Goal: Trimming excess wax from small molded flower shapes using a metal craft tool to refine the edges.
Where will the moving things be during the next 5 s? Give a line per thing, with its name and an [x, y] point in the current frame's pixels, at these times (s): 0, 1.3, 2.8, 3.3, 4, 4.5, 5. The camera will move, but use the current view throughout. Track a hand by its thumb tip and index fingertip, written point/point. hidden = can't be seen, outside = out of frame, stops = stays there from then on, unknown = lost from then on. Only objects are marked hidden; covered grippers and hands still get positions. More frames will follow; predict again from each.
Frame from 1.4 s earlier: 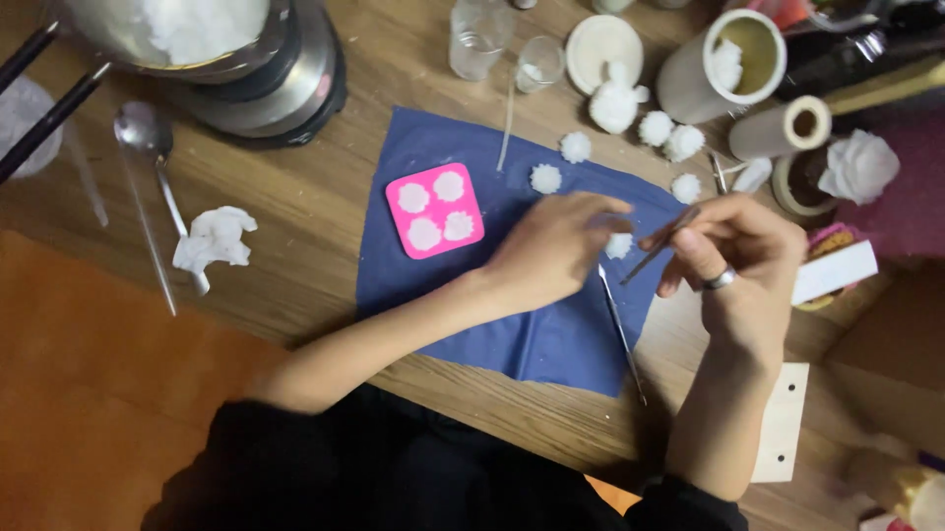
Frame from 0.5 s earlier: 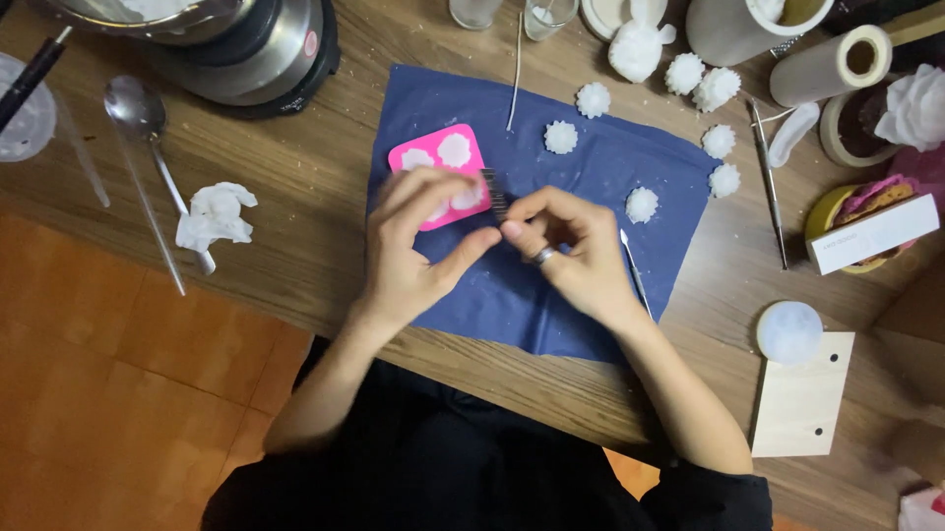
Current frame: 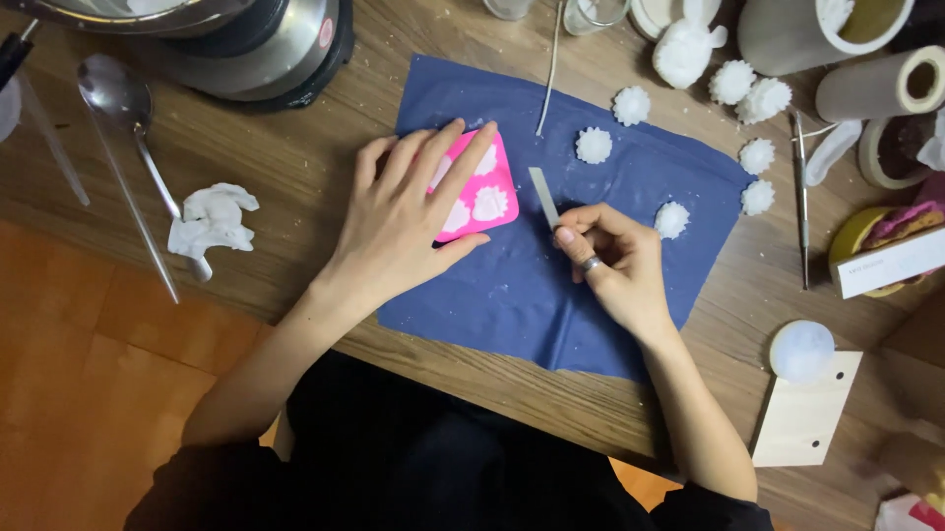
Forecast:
pink silicone flower mold: [468, 184] [468, 252] stops
flat metal craft blade: [545, 199] [521, 225] [520, 233] [514, 230] [505, 228] [517, 233] [512, 233]
left hand: [490, 233]/[484, 130] [500, 291]/[475, 225] [496, 285]/[485, 227] stops
right hand: [560, 231]/[558, 233] [547, 246]/[543, 245] [545, 252]/[541, 256] [538, 250]/[535, 254] [532, 246]/[528, 252] [542, 254]/[538, 258] [536, 253]/[532, 256]

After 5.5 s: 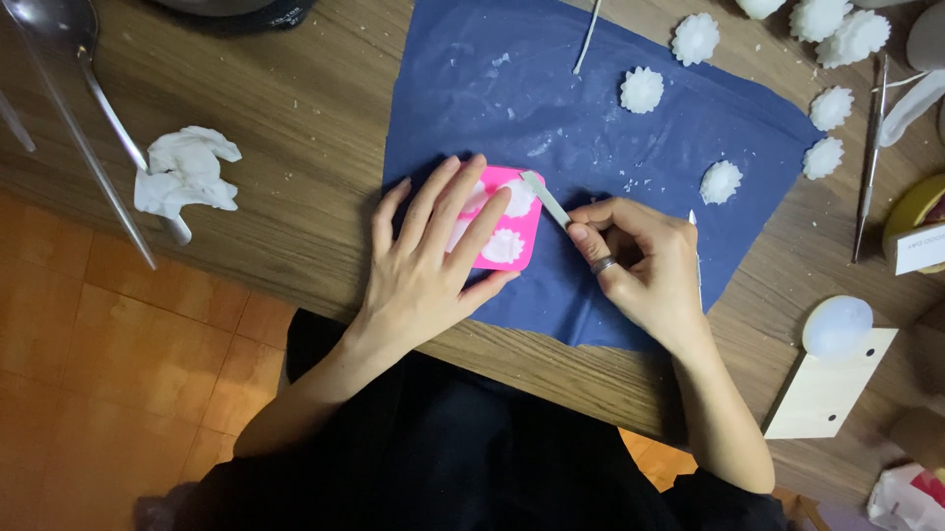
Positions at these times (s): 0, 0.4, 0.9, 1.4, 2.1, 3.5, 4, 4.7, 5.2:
flat metal craft blade: [548, 201] [543, 199] [544, 201] [543, 202] [540, 201] [538, 206] [539, 211] stops
left hand: [523, 259]/[506, 189] [521, 260]/[504, 191] [520, 260]/[504, 189] [522, 259]/[505, 190] [522, 260]/[508, 192] [522, 259]/[508, 188] [521, 257]/[508, 188] [520, 256]/[492, 201] [522, 259]/[485, 212]
right hand: [574, 226]/[571, 231] [569, 223]/[567, 227] [568, 230]/[566, 232] [566, 231]/[563, 235] [563, 228]/[563, 232] [559, 234]/[557, 238] [560, 238]/[557, 239] [554, 232]/[551, 233] [550, 232]/[548, 236]

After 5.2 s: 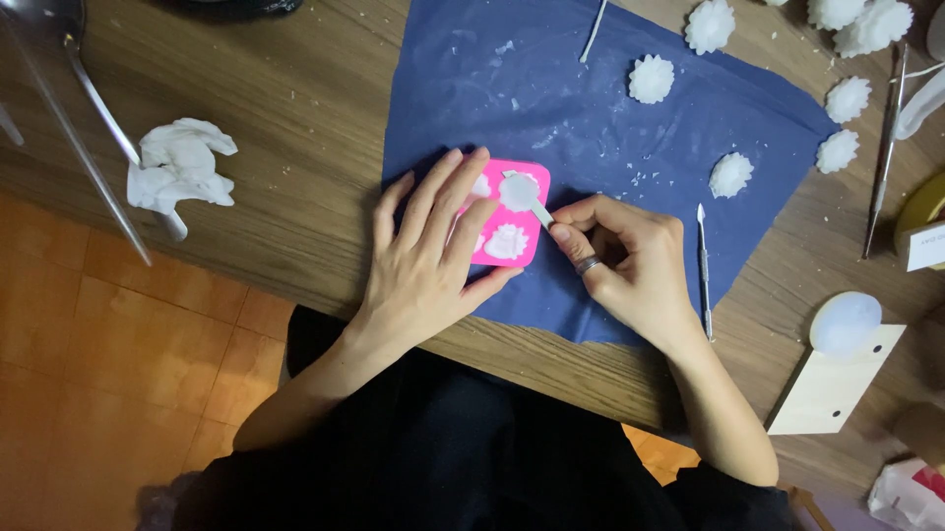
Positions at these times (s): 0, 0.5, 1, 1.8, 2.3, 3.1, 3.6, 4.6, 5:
flat metal craft blade: [537, 208] [535, 210] [533, 212] [530, 216] [531, 221] [527, 221] [523, 220] [557, 247] [529, 257]
thin white wax trimming: [518, 192] [518, 192] [518, 192] [518, 192] [518, 192] [518, 192] [518, 192] [533, 212] [510, 228]
left hand: [525, 255]/[488, 207] [526, 256]/[485, 208] [525, 255]/[485, 207] [525, 255]/[485, 207] [527, 253]/[485, 207] [526, 253]/[484, 209] [527, 254]/[483, 208] [543, 224]/[533, 195] [512, 213]/[501, 225]
right hand: [555, 228]/[552, 232] [551, 229]/[548, 233] [550, 231]/[547, 235] [548, 236]/[547, 243] [552, 241]/[551, 248] [549, 243]/[550, 253] [549, 242]/[548, 252] [582, 264]/[578, 261] [560, 277]/[556, 277]

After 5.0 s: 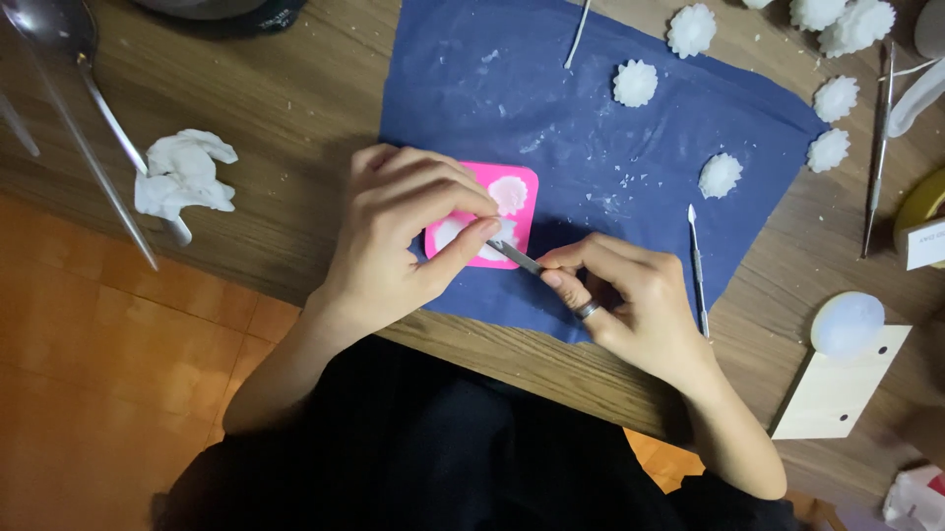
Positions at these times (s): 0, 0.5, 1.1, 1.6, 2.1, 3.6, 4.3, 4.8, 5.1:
flat metal craft blade: [517, 257] [566, 228] [573, 232] [575, 304] [572, 316] [578, 319] [583, 244] [530, 228] [519, 232]
left hand: [496, 213]/[485, 225] outside/[106, 22] [278, 78]/[283, 79] [578, 324]/[567, 297] [546, 353]/[539, 310] [561, 300]/[537, 314] unknown
right hand: [547, 276]/[544, 276] [598, 254]/[591, 255] [606, 254]/[605, 252] [618, 302]/[606, 303] [666, 300]/[622, 320] [624, 318]/[604, 326] [622, 263]/[609, 263] [561, 248]/[559, 246] [555, 250]/[553, 251]

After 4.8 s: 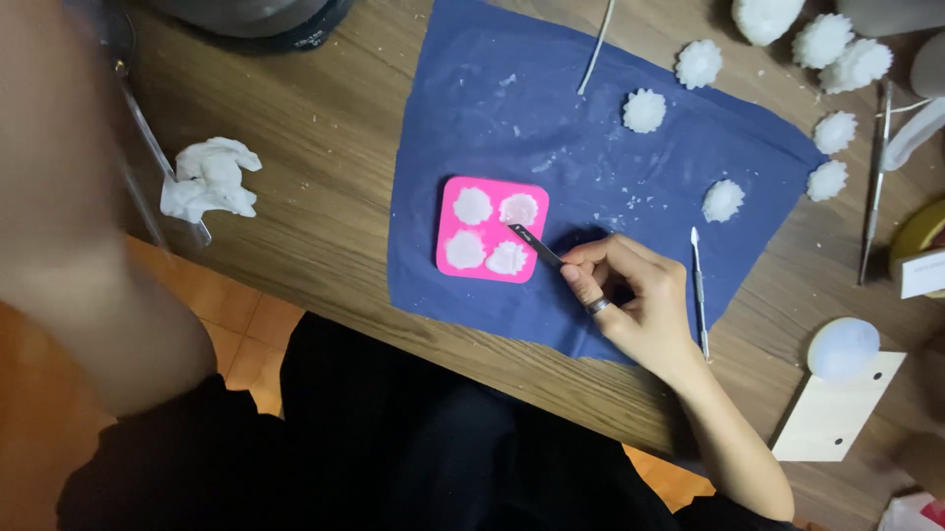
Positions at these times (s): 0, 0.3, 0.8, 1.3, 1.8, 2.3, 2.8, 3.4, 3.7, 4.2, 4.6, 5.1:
flat metal craft blade: [537, 246] [526, 250] [556, 241] [583, 233] [553, 264] [552, 260] [572, 277] [579, 349] [577, 346] [597, 299] [616, 301] [603, 285]
left hand: [122, 70]/[129, 59] [489, 200]/[492, 194] [525, 282]/[506, 215] [530, 303]/[513, 203] [508, 290]/[517, 260] [511, 274]/[518, 244] [534, 305]/[538, 253] [556, 360]/[553, 347] [550, 352]/[546, 343] [457, 302]/[480, 284] [349, 189]/[357, 161] [250, 86]/[220, 45]
right hand: [566, 267]/[565, 265] [561, 270]/[559, 270] [586, 259]/[586, 263] [610, 256]/[614, 264] [582, 283]/[578, 279] [581, 279]/[574, 279] [604, 317]/[602, 290] [624, 339]/[621, 346] [630, 359]/[621, 342] [627, 304]/[620, 304] [640, 310]/[630, 311] [626, 298]/[618, 301]

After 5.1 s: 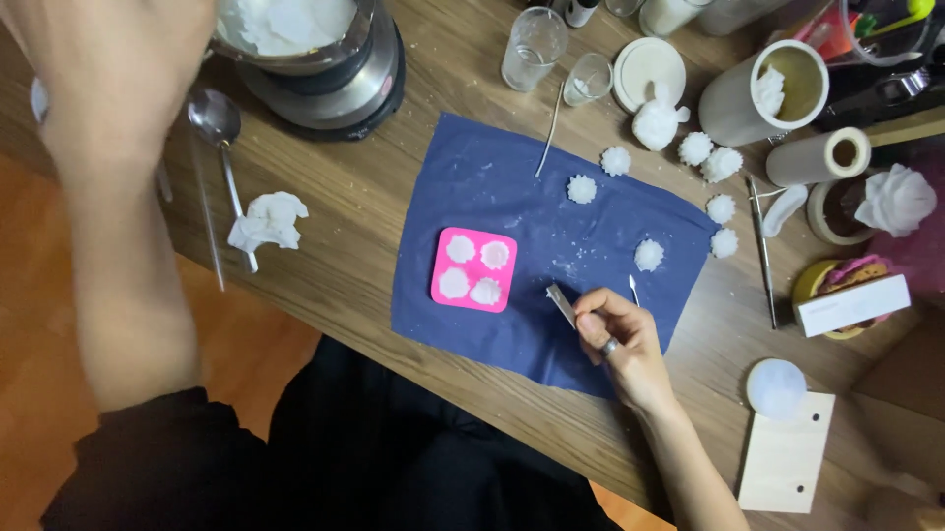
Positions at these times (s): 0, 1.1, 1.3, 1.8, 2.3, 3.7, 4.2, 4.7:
flat metal craft blade: [563, 305] [484, 225] [513, 241] [580, 275] [569, 273] [518, 284] [514, 288] [511, 287]
left hand: [349, 125]/[337, 105] [441, 234]/[434, 239] [479, 291]/[465, 246] [511, 335]/[493, 234] [523, 330]/[508, 234] [487, 288]/[484, 267] [485, 276]/[489, 270] [485, 275]/[489, 270]
right hand: [581, 315]/[576, 319] [515, 226]/[514, 231] [538, 244]/[537, 239] [597, 284]/[602, 279] [592, 285]/[591, 277] [544, 297]/[539, 296] [538, 304]/[532, 305] [533, 304]/[529, 305]

